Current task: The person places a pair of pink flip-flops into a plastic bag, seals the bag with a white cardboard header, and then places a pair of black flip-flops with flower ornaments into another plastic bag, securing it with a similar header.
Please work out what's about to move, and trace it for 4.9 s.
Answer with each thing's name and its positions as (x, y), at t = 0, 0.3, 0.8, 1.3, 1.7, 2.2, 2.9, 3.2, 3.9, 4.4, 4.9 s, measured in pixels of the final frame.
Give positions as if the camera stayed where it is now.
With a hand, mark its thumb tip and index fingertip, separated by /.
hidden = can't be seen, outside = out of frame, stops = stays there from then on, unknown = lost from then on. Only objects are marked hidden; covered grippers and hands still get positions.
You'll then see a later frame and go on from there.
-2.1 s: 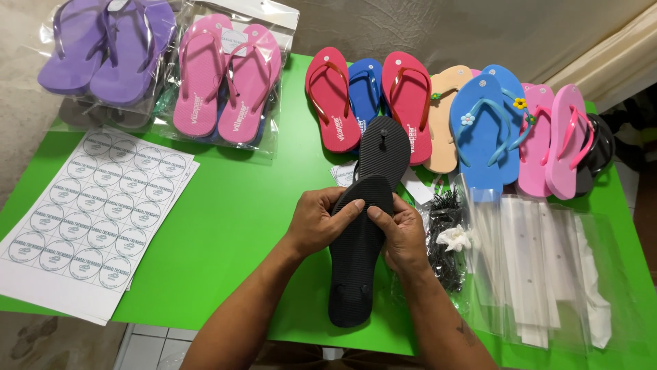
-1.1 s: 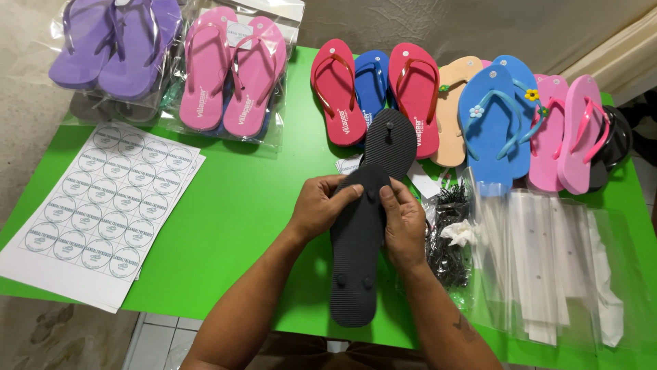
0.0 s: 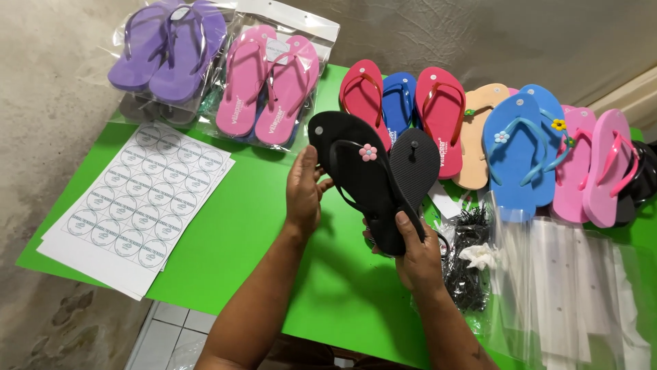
black flip-flop with pink flower: (361, 182) (368, 218) (352, 228) (332, 216) stops
black flip-flop with green flower: (413, 175) (413, 175) (413, 175) (405, 188) (402, 187) (419, 175) (425, 164) (414, 157) (418, 210) (416, 216) (411, 230)
left hand: (311, 150)/(324, 147) (353, 169)/(353, 178) (358, 182)/(354, 189) (322, 172)/(304, 156) (327, 158)/(328, 152) (389, 200)/(386, 180) (380, 200)/(384, 172) (406, 221)/(383, 171) (385, 207)/(396, 215) (385, 197)/(398, 189) (401, 229)/(409, 239)
right hand: (400, 211)/(382, 222) (441, 205)/(394, 203) (422, 203)/(412, 197) (393, 207)/(435, 189) (400, 202)/(438, 186) (427, 197)/(444, 180) (416, 203)/(424, 187) (401, 217)/(418, 198) (457, 201)/(449, 189) (450, 204)/(443, 198) (449, 207)/(450, 190)

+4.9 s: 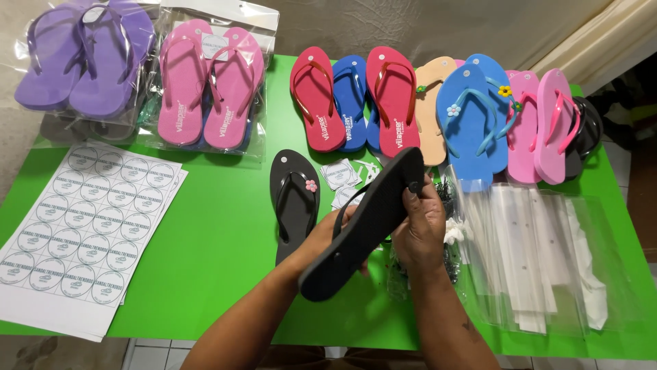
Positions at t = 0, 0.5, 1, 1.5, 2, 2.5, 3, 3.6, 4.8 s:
black flip-flop with pink flower: (296, 212) (296, 212) (296, 212) (296, 212) (296, 212) (296, 212) (296, 212) (361, 204) (338, 221)
black flip-flop with green flower: (366, 223) (355, 240) (354, 237) (350, 242) (350, 245) (354, 247) (241, 296) (284, 238) (292, 220)
left hand: (364, 218)/(375, 226) (361, 206)/(357, 183) (360, 207)/(358, 184) (375, 220)/(361, 198) (376, 219)/(367, 203) (353, 219)/(349, 212) (228, 260)/(234, 254) (261, 199)/(264, 196) (297, 216)/(271, 190)
right hand: (409, 189)/(408, 171) (391, 195)/(381, 183) (381, 198)/(379, 182) (370, 208)/(372, 190) (373, 214)/(378, 199) (390, 205)/(382, 195) (316, 224)/(329, 204) (382, 208)/(389, 198) (353, 220)/(361, 208)

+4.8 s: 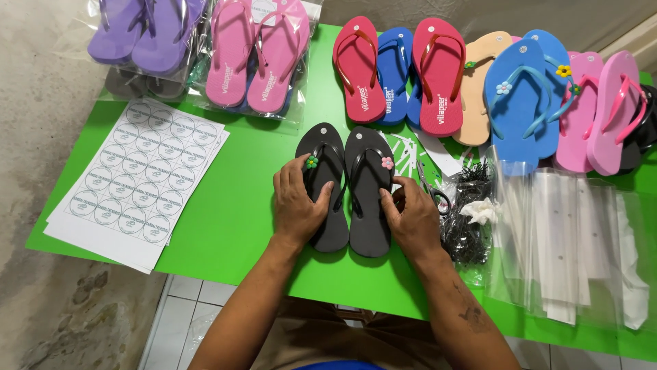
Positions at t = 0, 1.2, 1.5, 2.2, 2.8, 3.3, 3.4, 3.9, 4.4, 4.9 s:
thin black tag string: hidden hidden hidden hidden hidden (494, 108) (501, 104) (482, 130) (545, 91) (420, 159)
left hand: (330, 183)/(308, 154) (370, 243)/(367, 217) (367, 243)/(363, 222) (469, 251)/(453, 210) (482, 230)/(477, 197) (483, 232)/(475, 200) (483, 232)/(474, 202) (484, 233)/(473, 203) (487, 228)/(487, 200) (394, 161)/(394, 152)
right hand: (385, 191)/(393, 181) (376, 199)/(381, 185) (373, 201)/(375, 188) (475, 142)/(475, 143) (468, 163)/(468, 164) (500, 102)/(502, 104) (511, 97)/(513, 100) (488, 128)/(486, 127) (555, 84)/(550, 92) (449, 154)/(443, 159)

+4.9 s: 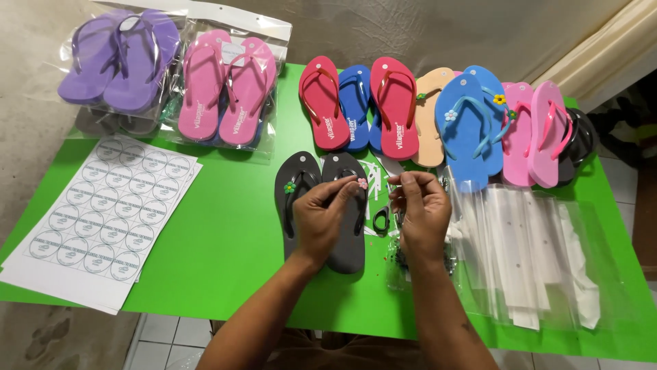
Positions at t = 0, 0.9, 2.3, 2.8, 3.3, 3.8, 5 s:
thin black tag string: (380, 180) (359, 195) (388, 184) (363, 192) (348, 195) (335, 191) (340, 192)
left hand: (356, 183)/(356, 175) (352, 205)/(352, 188) (317, 202)/(313, 188) (321, 206)/(318, 192) (317, 198)/(310, 193) (329, 190)/(334, 181) (336, 192)/(338, 187)
right hand: (405, 174)/(401, 178) (380, 187)/(380, 188) (390, 187)/(391, 188) (370, 189)/(370, 192) (352, 194)/(354, 196) (339, 196)/(342, 194) (343, 196)/(345, 194)

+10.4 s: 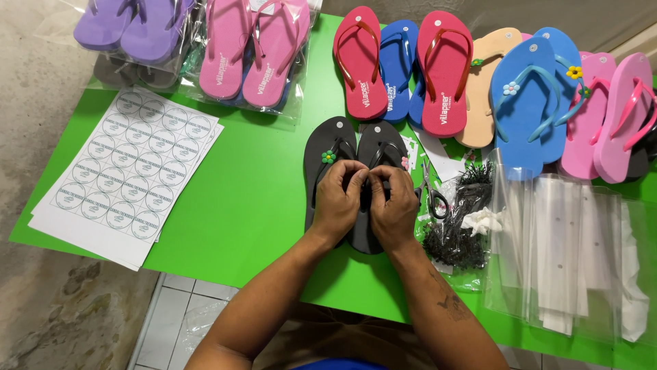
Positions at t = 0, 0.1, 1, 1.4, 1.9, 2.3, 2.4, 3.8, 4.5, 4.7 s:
black flip-flop with pink flower: (377, 188) (377, 188) (378, 188) (373, 189) (373, 189) (371, 189) (371, 189) (401, 158) (405, 142) (406, 140)
black flip-flop with green flower: (328, 182) (328, 182) (331, 182) (329, 181) (327, 180) (325, 183) (325, 184) (353, 135) (355, 122) (364, 121)
left hand: (363, 167)/(364, 170) (366, 168)/(366, 162) (328, 150)/(319, 144) (328, 154)/(318, 144) (324, 161)/(312, 130) (312, 171)/(319, 142) (313, 171)/(319, 143) (346, 118)/(344, 103) (354, 147)/(330, 123) (353, 152)/(339, 125)
right hand: (372, 172)/(373, 174) (373, 171)/(373, 169) (402, 174)/(403, 153) (393, 171)/(402, 154) (396, 168)/(405, 155) (394, 171)/(401, 154) (394, 171)/(399, 155) (427, 148)/(433, 126) (423, 152)/(449, 132) (423, 152)/(446, 130)

